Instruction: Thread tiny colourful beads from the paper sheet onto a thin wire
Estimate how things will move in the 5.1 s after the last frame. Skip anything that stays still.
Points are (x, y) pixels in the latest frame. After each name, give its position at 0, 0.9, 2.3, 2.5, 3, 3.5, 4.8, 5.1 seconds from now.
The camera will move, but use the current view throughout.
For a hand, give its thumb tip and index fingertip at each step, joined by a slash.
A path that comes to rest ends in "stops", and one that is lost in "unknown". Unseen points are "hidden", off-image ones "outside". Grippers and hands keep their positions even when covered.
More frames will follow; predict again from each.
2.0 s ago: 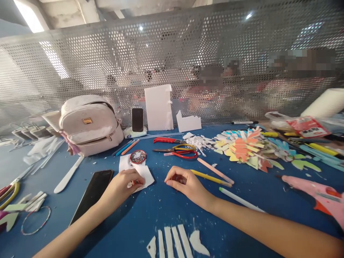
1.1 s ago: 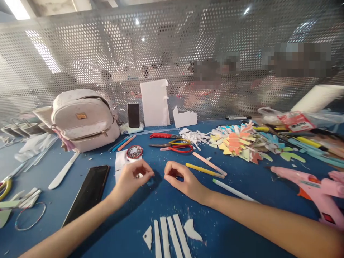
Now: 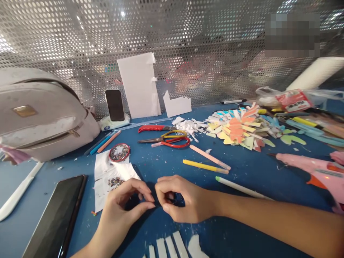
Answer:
thin wire: (159, 206) (161, 214) (162, 219) (162, 219) (163, 219) (163, 221) (163, 215) (163, 213)
left hand: (154, 200)/(149, 195) (158, 208)/(150, 204) (160, 217)/(152, 208) (160, 216)/(152, 206) (161, 215)/(150, 195) (160, 217)/(150, 191) (160, 214)/(150, 189) (160, 212)/(150, 189)
right hand: (167, 207)/(172, 209) (170, 215)/(175, 216) (172, 221)/(176, 222) (173, 222)/(177, 221) (174, 221)/(176, 222) (175, 223)/(177, 224) (169, 212)/(172, 212) (170, 209)/(171, 209)

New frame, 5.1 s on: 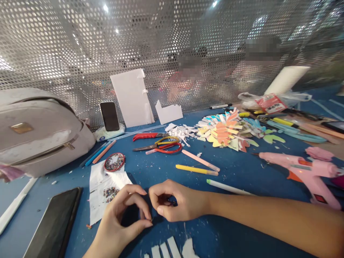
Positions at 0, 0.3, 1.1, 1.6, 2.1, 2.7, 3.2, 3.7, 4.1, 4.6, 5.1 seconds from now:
thin wire: (155, 218) (155, 217) (155, 218) (154, 218) (152, 216) (151, 218) (151, 221) (147, 231) (148, 227) (148, 229) (150, 211)
left hand: (153, 217)/(143, 195) (151, 215)/(143, 196) (151, 213)/(145, 199) (150, 213)/(146, 208) (154, 211)/(145, 206) (156, 216)/(143, 212) (153, 219)/(147, 223) (143, 239)/(148, 238) (143, 241)/(147, 237) (141, 245)/(150, 240) (117, 186)/(119, 183)
right hand: (162, 213)/(163, 213) (162, 212)/(163, 211) (162, 214)/(164, 215) (160, 218)/(161, 220) (154, 215)/(152, 215) (151, 215)/(151, 218) (149, 224)/(142, 210) (145, 235)/(145, 220) (145, 233)/(145, 220) (148, 226)/(149, 222) (151, 207)/(151, 209)

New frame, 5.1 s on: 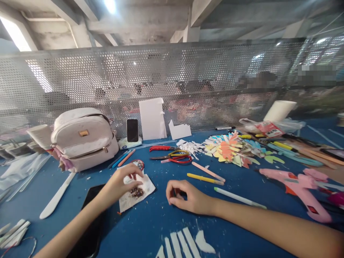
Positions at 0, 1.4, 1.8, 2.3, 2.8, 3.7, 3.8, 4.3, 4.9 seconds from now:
thin wire: (169, 204) (169, 209) stops
left hand: (143, 183)/(143, 181) (132, 186)/(133, 189) (131, 186)/(133, 190) (132, 185)/(133, 190) (131, 186)/(134, 189) (133, 186)/(135, 189) (133, 186)/(135, 189) (133, 186)/(135, 189) (135, 188)/(132, 194)
right hand: (170, 200)/(170, 202) (171, 207)/(170, 208) stops

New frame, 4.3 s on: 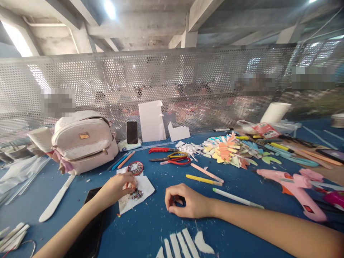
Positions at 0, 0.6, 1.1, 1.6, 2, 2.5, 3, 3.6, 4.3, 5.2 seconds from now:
thin wire: (169, 211) (169, 212) (169, 212) (169, 211) (166, 208) (170, 203) (169, 200) (169, 200) (169, 200) (170, 206)
left hand: (133, 188)/(135, 191) (135, 190)/(132, 196) (133, 196)/(131, 200) (129, 194)/(133, 197) (160, 198)/(158, 193) (164, 197)/(157, 196) (165, 200)/(158, 199) (165, 199)/(159, 199) (165, 199)/(158, 199) (163, 205)/(163, 206)
right hand: (170, 209)/(169, 211) (170, 209)/(169, 211) (170, 210)/(169, 211) (170, 209)/(169, 210) (171, 205)/(170, 205) (177, 204)/(180, 202) (176, 201)/(181, 199) (177, 201)/(181, 199) (177, 202)/(181, 200) (177, 208)/(179, 206)

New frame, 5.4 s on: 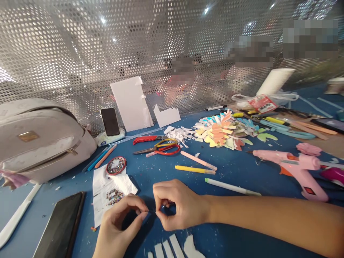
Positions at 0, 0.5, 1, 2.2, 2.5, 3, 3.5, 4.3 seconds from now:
thin wire: (152, 211) (153, 213) (153, 212) (160, 239) (152, 231) (152, 224) (151, 225) (151, 218)
left hand: (145, 212)/(146, 213) (145, 210)/(148, 215) (145, 214)/(148, 218) (155, 237)/(152, 248) (143, 228)/(139, 225) (115, 203)/(115, 208) (116, 202)/(114, 206) (123, 196)/(121, 201)
right hand: (162, 214)/(163, 212) (162, 214)/(164, 212) (161, 213)/(163, 213) (161, 233)/(160, 237) (155, 229)/(157, 229) (155, 222)/(156, 225) (155, 222)/(157, 225) (156, 216)/(156, 217)

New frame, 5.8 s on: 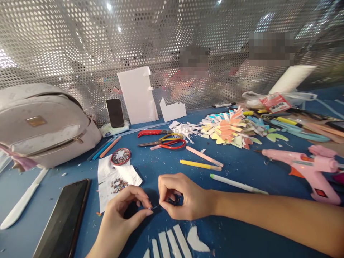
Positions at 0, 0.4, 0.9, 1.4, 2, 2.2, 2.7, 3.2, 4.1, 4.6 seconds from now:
thin wire: (156, 207) (156, 208) (156, 209) (157, 210) (158, 213) (158, 214) (158, 216) (158, 216) (156, 206) (156, 201)
left hand: (152, 206)/(146, 202) (151, 206)/(146, 203) (151, 207)/(148, 205) (151, 208)/(148, 208) (154, 212)/(152, 212) (156, 213)/(153, 213) (157, 213)/(153, 217) (157, 213)/(153, 218) (153, 206)/(153, 209) (154, 206)/(154, 210)
right hand: (165, 204)/(168, 205) (164, 206)/(166, 207) (165, 204)/(167, 206) (165, 203)/(169, 209) (165, 205)/(170, 212) (165, 206)/(170, 213) (162, 209)/(165, 214) (160, 209)/(160, 212) (162, 204)/(164, 206) (162, 199)/(164, 200)

